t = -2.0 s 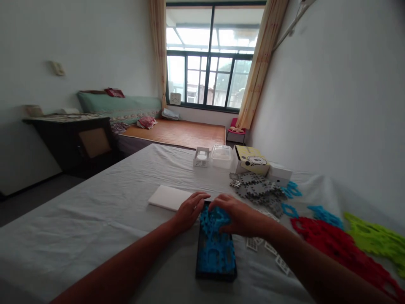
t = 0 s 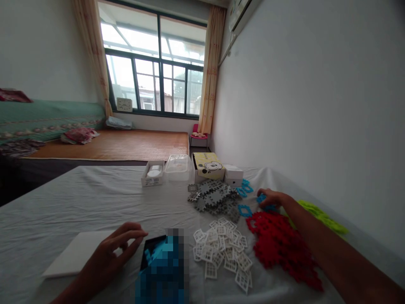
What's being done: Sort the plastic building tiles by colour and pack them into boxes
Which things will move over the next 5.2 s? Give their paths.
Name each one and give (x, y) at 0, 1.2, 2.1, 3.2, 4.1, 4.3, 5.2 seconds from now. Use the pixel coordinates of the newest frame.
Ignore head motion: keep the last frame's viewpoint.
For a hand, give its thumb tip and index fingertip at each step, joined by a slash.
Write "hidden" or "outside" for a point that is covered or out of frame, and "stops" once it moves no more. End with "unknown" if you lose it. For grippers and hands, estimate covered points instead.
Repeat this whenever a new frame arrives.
bunch of blue tiles: (266, 203) (263, 202) (143, 287) hidden hidden hidden hidden
bunch of blue tiles: (244, 188) (244, 188) (244, 188) (242, 188) (250, 195) (252, 198) (144, 284)
left hand: (140, 243)/(147, 237) (138, 244)/(145, 239) (140, 262)/(150, 255) (137, 244)/(143, 237) (137, 241)/(142, 234) (135, 240)/(140, 233) (133, 294)/(141, 286)
right hand: (263, 207)/(259, 197) (259, 202)/(256, 195) outside/(147, 272) (245, 195)/(238, 180) (254, 200)/(248, 191) (254, 196)/(250, 193) outside

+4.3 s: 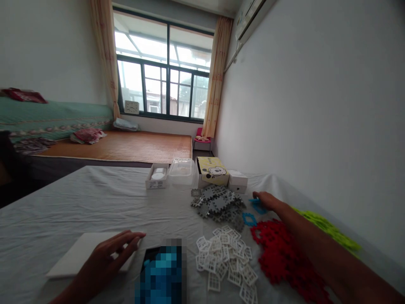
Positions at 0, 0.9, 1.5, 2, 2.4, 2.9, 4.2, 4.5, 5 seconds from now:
white box lid: (85, 253) (85, 253) (85, 253) (85, 253) (85, 253) (85, 253) (85, 253) (108, 256) outside
bunch of blue tiles: (258, 205) (160, 278) hidden hidden hidden hidden hidden hidden hidden
blue square frame tile: hidden (259, 221) (259, 221) (233, 237) (196, 260) hidden hidden hidden hidden
blue toothed tile: hidden outside outside outside (159, 279) hidden hidden hidden hidden
left hand: (139, 243)/(144, 237) (137, 301)/(145, 293) outside outside/(137, 282) (165, 277)/(177, 258) (153, 286)/(169, 272) (114, 273)/(135, 249) (92, 288)/(124, 235) outside
right hand: (260, 204)/(256, 200) outside outside unknown

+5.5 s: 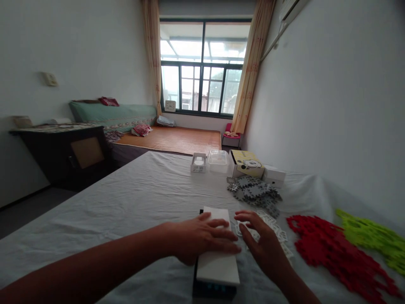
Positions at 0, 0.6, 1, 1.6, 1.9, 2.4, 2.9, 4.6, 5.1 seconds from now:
black rectangular box: (216, 263) (216, 263) (216, 263) (216, 263) (216, 263) (216, 263) (216, 263) (222, 257) (223, 255)
left hand: (198, 257)/(243, 250) (199, 272)/(220, 227) (212, 234)/(221, 215) (197, 206)/(206, 200) (200, 212)/(207, 210) (200, 212)/(202, 200) (210, 207)/(213, 195) (204, 212)/(209, 209) (202, 210)/(208, 208)
right hand: (242, 228)/(236, 222) (219, 288)/(212, 249) (217, 281)/(212, 255) (232, 279)/(239, 236) (217, 284)/(221, 247) (224, 281)/(221, 252) (231, 239)/(224, 229) (239, 286)/(258, 241) (240, 288)/(260, 235)

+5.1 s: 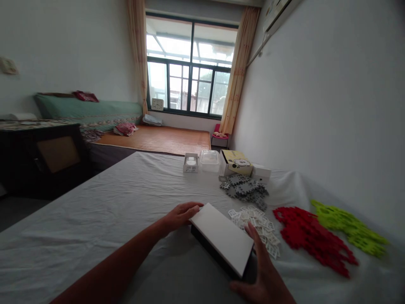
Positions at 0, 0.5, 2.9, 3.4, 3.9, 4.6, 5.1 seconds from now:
black rectangular box: (222, 248) (223, 248) outside outside (375, 226) stops
white box lid: (223, 236) (223, 235) outside outside (381, 219) stops
left hand: (199, 208)/(204, 207) (200, 232)/(207, 204) unknown
right hand: (237, 277)/(253, 227) (239, 274)/(251, 227) outside outside unknown

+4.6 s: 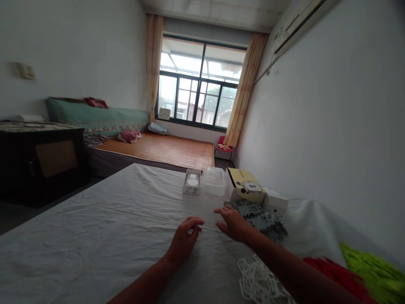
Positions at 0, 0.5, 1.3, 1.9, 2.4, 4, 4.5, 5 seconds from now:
clear plastic container lid: (215, 177) (215, 177) (215, 177) (215, 177) (215, 177) hidden (136, 264) (136, 264)
clear plastic container: (215, 186) (215, 186) (215, 186) (215, 186) (215, 186) (217, 186) (215, 215) (214, 278)
bunch of red tiles: (329, 274) (329, 274) (329, 274) (329, 274) (329, 274) (329, 274) (329, 274) (330, 286)
left hand: (201, 227)/(207, 226) (204, 227)/(208, 227) (208, 229)/(207, 227) (207, 231)/(211, 232) (203, 234)/(211, 233) (219, 198)/(223, 189) (213, 229)/(213, 233) outside
right hand: (220, 225)/(215, 213) (233, 220)/(229, 209) (394, 300)/outside outside (254, 220)/(249, 207) unknown

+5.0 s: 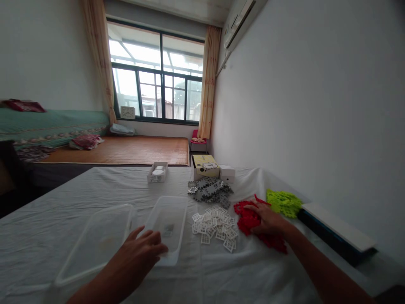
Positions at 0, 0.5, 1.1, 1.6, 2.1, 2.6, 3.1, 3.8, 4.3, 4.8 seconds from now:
bunch of red tiles: (252, 216) (252, 216) (251, 215) (250, 215) (249, 216) (250, 214) (249, 215) (248, 211) (247, 202) (220, 187)
left hand: (153, 255)/(166, 258) (177, 254)/(178, 255) (170, 257)/(177, 254) (169, 256)/(174, 254) (169, 256)/(173, 254) (168, 255)/(172, 255) (170, 258)/(173, 256) (171, 256)/(173, 255) (172, 255)/(173, 255) (172, 256)/(178, 254)

